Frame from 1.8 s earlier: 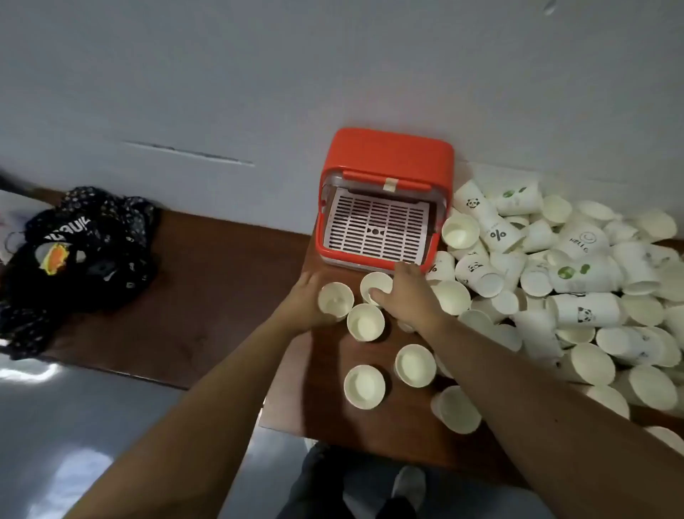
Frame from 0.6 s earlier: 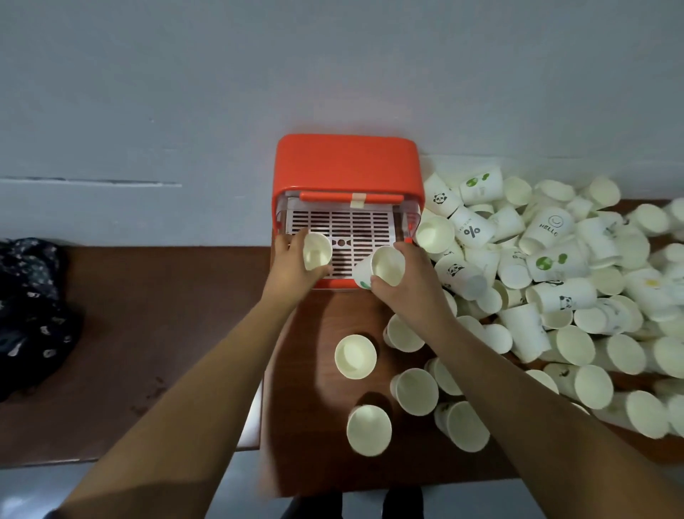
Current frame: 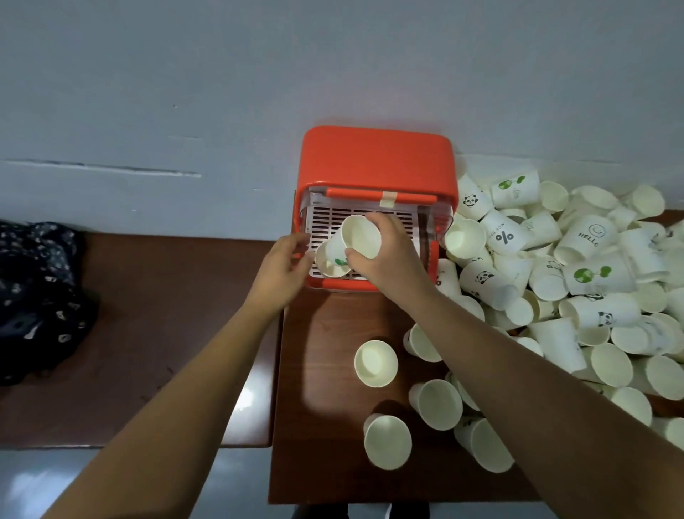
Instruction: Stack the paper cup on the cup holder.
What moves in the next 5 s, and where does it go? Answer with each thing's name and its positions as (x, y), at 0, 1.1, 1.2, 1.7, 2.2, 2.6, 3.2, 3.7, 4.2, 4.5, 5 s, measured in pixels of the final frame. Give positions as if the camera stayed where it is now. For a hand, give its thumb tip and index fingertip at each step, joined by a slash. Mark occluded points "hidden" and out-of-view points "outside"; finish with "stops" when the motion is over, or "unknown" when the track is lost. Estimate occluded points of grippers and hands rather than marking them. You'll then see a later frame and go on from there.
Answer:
paper cup with green print: (354, 241) (334, 259) (334, 259) (334, 259) (334, 259) hidden hidden hidden hidden hidden hidden
white paper cup: (376, 363) (376, 363) (376, 363) (381, 363) (294, 267) (331, 246) (322, 263) hidden hidden hidden hidden
paper cup with green leaf print: (387, 441) (387, 441) (387, 441) (384, 437) (381, 330) (399, 281) (344, 248) (331, 256) stops
white paper cup: (468, 309) (468, 309) (468, 309) (468, 309) (468, 309) (468, 309) (468, 309) (468, 309) (448, 301) (460, 314) (445, 315)
left hand: (312, 255)/(306, 234) (339, 342)/(343, 325) (353, 358)/(357, 332) (377, 391)/(385, 334) (315, 291)/(293, 247) (347, 266)/(326, 221) (314, 271)/(314, 229) (322, 272)/(320, 238) (370, 321)/(373, 300) (440, 352)/(424, 311) (439, 358)/(415, 316)
right hand: (346, 253)/(365, 216) (375, 408)/(392, 362) (376, 443)/(393, 398) (385, 466)/(393, 411) (371, 351)/(392, 302) (390, 295)/(417, 256) (339, 261)/(363, 224) (333, 275)/(342, 233) (445, 322)/(451, 288) (480, 343)/(483, 301) (460, 339)/(464, 294)

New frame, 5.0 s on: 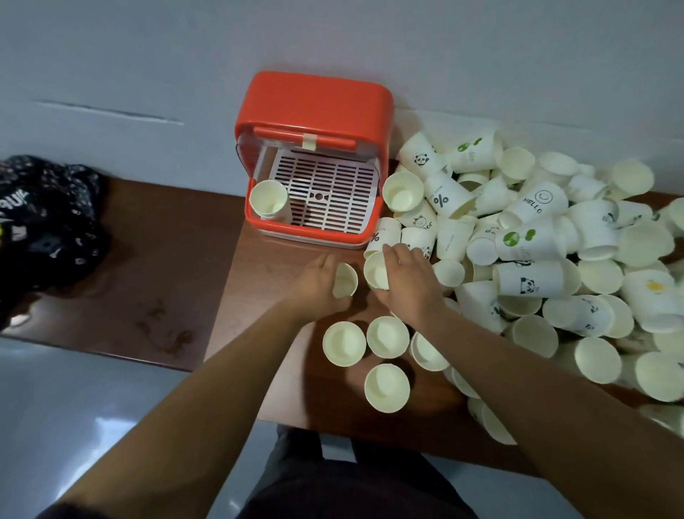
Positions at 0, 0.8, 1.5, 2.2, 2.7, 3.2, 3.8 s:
white paper cup: (344, 280) (232, 178) (260, 195) hidden hidden hidden hidden
white paper cup: (377, 271) (308, 205) (275, 177) (270, 197) stops
white paper cup: (344, 344) (344, 344) (344, 344) (344, 344) (344, 344) (348, 344) (309, 311)
white paper cup: (387, 387) (387, 387) (387, 387) (387, 387) (387, 387) (380, 382) (346, 336)
left hand: (351, 303)/(339, 263) (242, 192)/(223, 157) (253, 204)/(255, 177) (263, 213)/(260, 181) (273, 258)/(277, 247) (335, 380)/(356, 317) (298, 341)/(314, 294)
right hand: (376, 290)/(388, 248) (292, 223)/(322, 184) (255, 193)/(282, 155) (267, 217)/(281, 179) (352, 287)/(376, 264) (351, 400)/(395, 371) (328, 347)/(361, 317)

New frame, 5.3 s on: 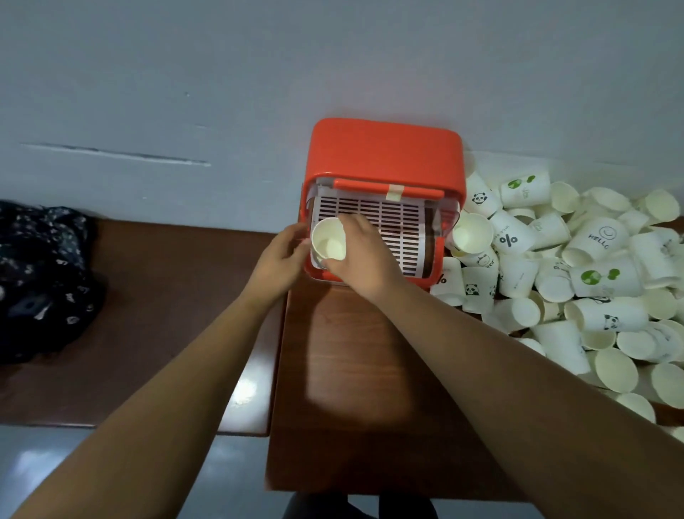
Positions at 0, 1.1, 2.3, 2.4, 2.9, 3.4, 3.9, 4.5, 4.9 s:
white paper cup: hidden (478, 385) (366, 312) (346, 291) (325, 234) (323, 246) hidden hidden hidden
white paper cup: hidden (501, 351) (454, 309) (444, 292) (390, 228) (356, 231) (329, 242) stops
left hand: (311, 244)/(312, 229) (481, 394)/(466, 345) (384, 327)/(364, 295) (365, 303)/(337, 272) (340, 249)/(313, 220) (330, 264)/(318, 224) (321, 250)/(319, 225) (359, 324)/(351, 316) (498, 376)/(489, 337)
right hand: (323, 259)/(339, 222) (517, 366)/(533, 338) (453, 326)/(458, 281) (441, 307)/(448, 264) (390, 245)/(404, 204) (353, 248)/(366, 209) (330, 263)/(339, 221) (467, 334)/(480, 299) (544, 411)/(559, 372)

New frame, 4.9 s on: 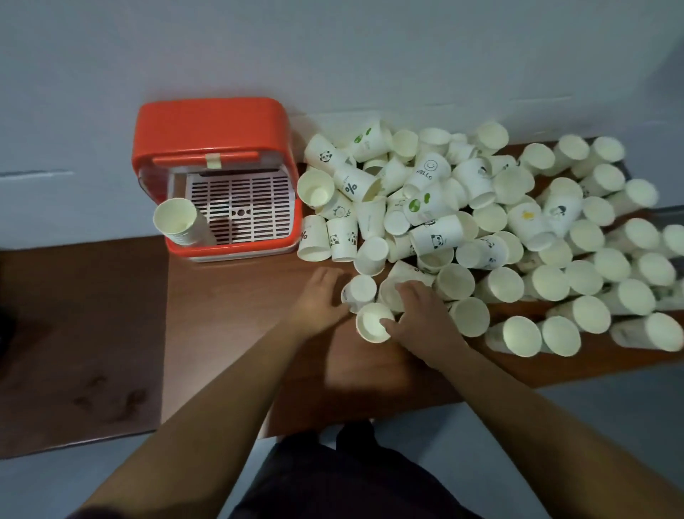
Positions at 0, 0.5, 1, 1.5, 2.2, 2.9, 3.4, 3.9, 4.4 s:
white paper cup: (359, 292) (356, 285) (291, 275) (249, 280) (118, 231) (181, 218) hidden hidden hidden
paper cup with green leaf print: (375, 322) (364, 325) (342, 308) (268, 306) (175, 226) (153, 177) (130, 209) (126, 209) (154, 197)
left hand: (348, 306)/(342, 276) (361, 301)/(358, 268) (269, 282)/(270, 262) (230, 297)/(229, 270) (88, 224)/(87, 218) (181, 236)/(162, 202) (141, 220)/(145, 206) (158, 232)/(147, 215) (296, 234)/(290, 225)
right hand: (382, 326)/(398, 291) (369, 353)/(373, 310) (339, 328)/(350, 290) (263, 315)/(269, 277) (185, 235)/(203, 202) (168, 193)/(191, 158) (161, 233)/(171, 192) (191, 243)/(203, 204) (350, 221)/(359, 191)

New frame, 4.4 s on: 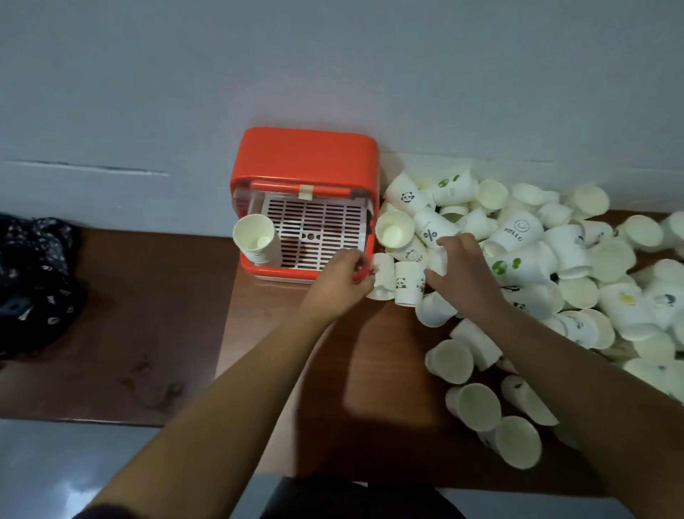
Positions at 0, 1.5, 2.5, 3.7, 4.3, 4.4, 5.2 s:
white paper cup: (394, 230) (284, 249) (239, 232) hidden hidden hidden hidden
paper cup with percent sign: (434, 228) (370, 261) (264, 219) (262, 230) stops
paper cup with panda print: (383, 276) (383, 276) (383, 276) (383, 276) (381, 273) (380, 273) (340, 279)
white paper cup: (435, 309) hidden hidden hidden (434, 310) (432, 311) (402, 261)
left hand: (372, 279)/(367, 268) (271, 252)/(252, 224) (239, 239)/(234, 214) (302, 285)/(306, 281) (394, 281)/(372, 282) (395, 283)/(372, 282) (327, 286)/(315, 272)
right hand: (428, 274)/(442, 244) (362, 280)/(373, 241) (262, 237)/(282, 191) (387, 293)/(396, 266) (436, 318)/(444, 296) (438, 320)/(443, 297) (407, 260)/(419, 242)

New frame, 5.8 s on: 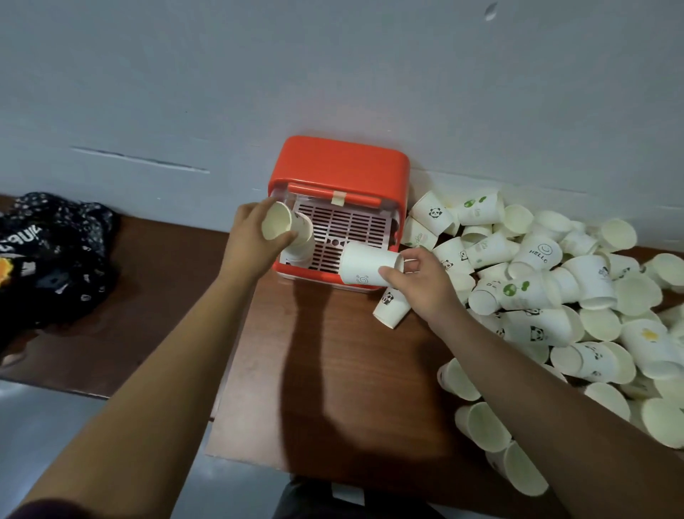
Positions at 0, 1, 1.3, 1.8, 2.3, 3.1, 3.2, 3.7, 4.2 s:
white paper cup: (370, 264) (259, 212) (272, 206) (289, 229) (299, 229) hidden hidden hidden hidden
stack of paper cups: hidden hidden hidden hidden (302, 241) (301, 207) stops
paper cup with panda print: (392, 306) (392, 306) (392, 306) (392, 306) (392, 306) (392, 306) (392, 306) (392, 306) (421, 314)
left hand: (293, 234)/(274, 199) (246, 207)/(244, 201) (282, 220)/(262, 197) (297, 243)/(280, 208) (294, 258)/(288, 234) (295, 219)/(295, 208) (297, 222)/(296, 210) (362, 301)/(356, 303) (424, 330)/(409, 297)
right hand: (379, 267)/(394, 258) (281, 236)/(289, 222) (301, 245)/(319, 223) (297, 252)/(309, 225) (307, 257)/(314, 237) (309, 220)/(315, 214) (314, 226)/(318, 220) (442, 316)/(444, 304) (485, 327)/(504, 309)

